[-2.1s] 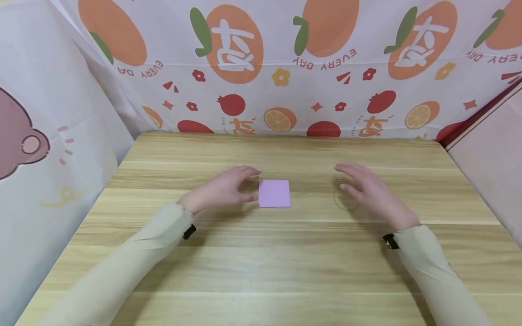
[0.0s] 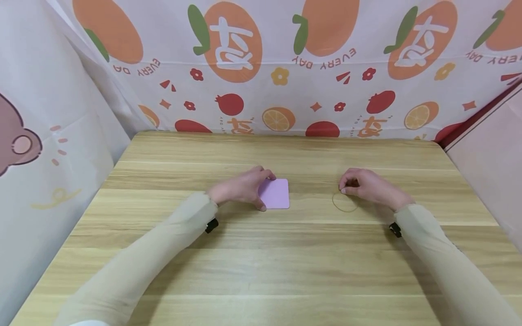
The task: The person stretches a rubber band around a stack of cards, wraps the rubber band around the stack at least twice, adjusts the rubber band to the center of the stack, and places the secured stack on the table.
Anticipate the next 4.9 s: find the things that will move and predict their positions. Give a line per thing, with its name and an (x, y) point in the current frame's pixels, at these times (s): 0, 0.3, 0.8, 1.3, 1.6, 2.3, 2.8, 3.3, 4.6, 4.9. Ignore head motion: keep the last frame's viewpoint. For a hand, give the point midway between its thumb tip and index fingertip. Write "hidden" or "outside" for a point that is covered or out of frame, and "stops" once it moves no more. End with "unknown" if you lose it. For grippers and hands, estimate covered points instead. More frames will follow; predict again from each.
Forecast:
stack of lilac cards: (274, 194) (273, 194) (273, 194) (272, 197) (270, 195) (271, 183) (274, 179) (280, 177) (288, 177) (288, 176)
tan rubber band: (345, 200) (345, 201) (345, 201) (346, 200) (342, 194) (329, 178) (316, 174) (303, 172) (296, 171) (296, 170)
left hand: (257, 195) (256, 194) (250, 186) (251, 189) (248, 185) (248, 175) (250, 170) (258, 168) (264, 174) (264, 174)
right hand: (329, 191) (328, 190) (328, 189) (329, 187) (328, 181) (315, 169) (302, 166) (289, 164) (281, 167) (282, 166)

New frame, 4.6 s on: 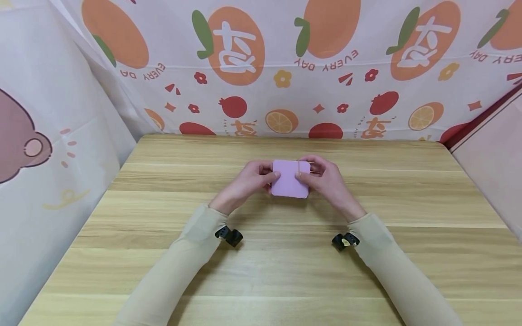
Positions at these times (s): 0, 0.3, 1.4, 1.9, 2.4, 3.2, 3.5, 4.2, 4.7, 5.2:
stack of lilac cards: (290, 178) (291, 177) (269, 153) (264, 154) (266, 154) (272, 156) (282, 159) (286, 176) (288, 176) (280, 175)
tan rubber band: (299, 172) (299, 171) (280, 163) (274, 162) (278, 170) (287, 166) (293, 170) (303, 179) (300, 179) (290, 175)
left hand: (267, 175) (267, 175) (247, 154) (243, 156) (244, 155) (251, 156) (258, 159) (262, 178) (265, 177) (256, 175)
right hand: (284, 168) (285, 167) (273, 201) (261, 189) (281, 157) (282, 169) (288, 170) (282, 169) (283, 173) (289, 164)

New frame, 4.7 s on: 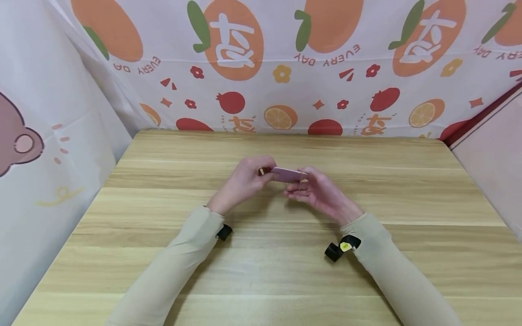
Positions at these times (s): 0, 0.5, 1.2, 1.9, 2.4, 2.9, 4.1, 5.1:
stack of lilac cards: (286, 175) (279, 173) (275, 171) (282, 174) (288, 177) (290, 179) (292, 184) (286, 173)
tan rubber band: (299, 177) (289, 173) (284, 171) (291, 174) (296, 177) (299, 180) (300, 185) (293, 173)
left hand: (263, 176) (254, 173) (253, 170) (260, 173) (265, 176) (268, 177) (268, 178) (260, 168)
right hand: (282, 171) (288, 162) (301, 150) (298, 152) (295, 155) (288, 162) stops

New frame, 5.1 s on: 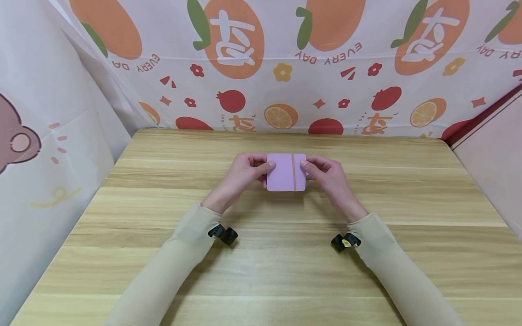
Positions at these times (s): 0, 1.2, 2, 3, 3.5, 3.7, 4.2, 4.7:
stack of lilac cards: (286, 172) (280, 163) (282, 162) (289, 173) (292, 181) (292, 181) (295, 185) (296, 183)
tan rubber band: (294, 172) (287, 162) (287, 162) (295, 174) (298, 181) stops
left hand: (261, 167) (254, 157) (256, 158) (264, 170) (268, 175) (268, 176) (272, 179) (272, 178)
right hand: (288, 162) (275, 179) (272, 181) (286, 161) stops

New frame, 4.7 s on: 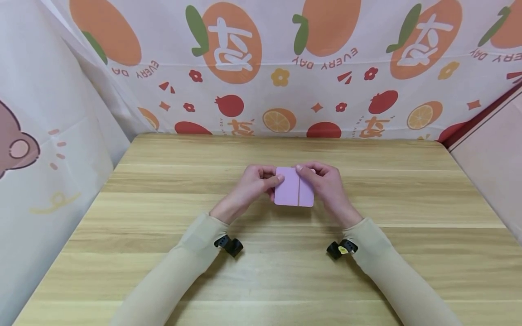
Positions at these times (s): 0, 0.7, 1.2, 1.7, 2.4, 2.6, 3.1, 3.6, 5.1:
stack of lilac cards: (294, 187) (279, 168) (277, 167) (278, 166) (278, 167) (278, 167) (281, 168) (283, 173) (296, 193)
tan rubber band: (299, 187) (284, 168) (282, 167) (282, 166) (281, 166) (281, 166) (283, 168) (285, 173) (296, 194)
left hand: (270, 182) (254, 163) (252, 162) (251, 162) (252, 162) (252, 163) (255, 164) (258, 169) (271, 187)
right hand: (283, 168) (274, 177) (269, 182) (270, 184) (268, 185) (268, 185) (264, 188) (278, 170) (282, 173)

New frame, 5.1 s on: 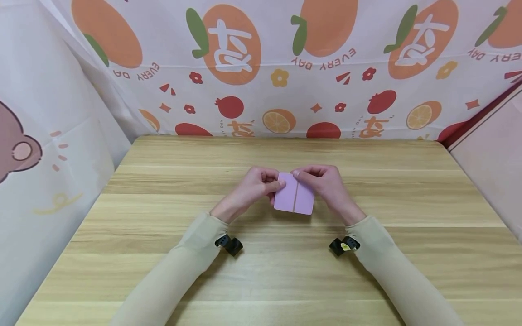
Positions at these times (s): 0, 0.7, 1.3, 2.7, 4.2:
stack of lilac cards: (295, 193) (284, 180) (284, 179) (287, 182) (289, 190)
tan rubber band: (296, 194) (285, 180) (284, 179) (288, 182) (289, 190)
left hand: (271, 187) (260, 174) (260, 173) (263, 189) (264, 195)
right hand: (281, 173) (279, 173) (277, 183) (279, 187) (283, 194)

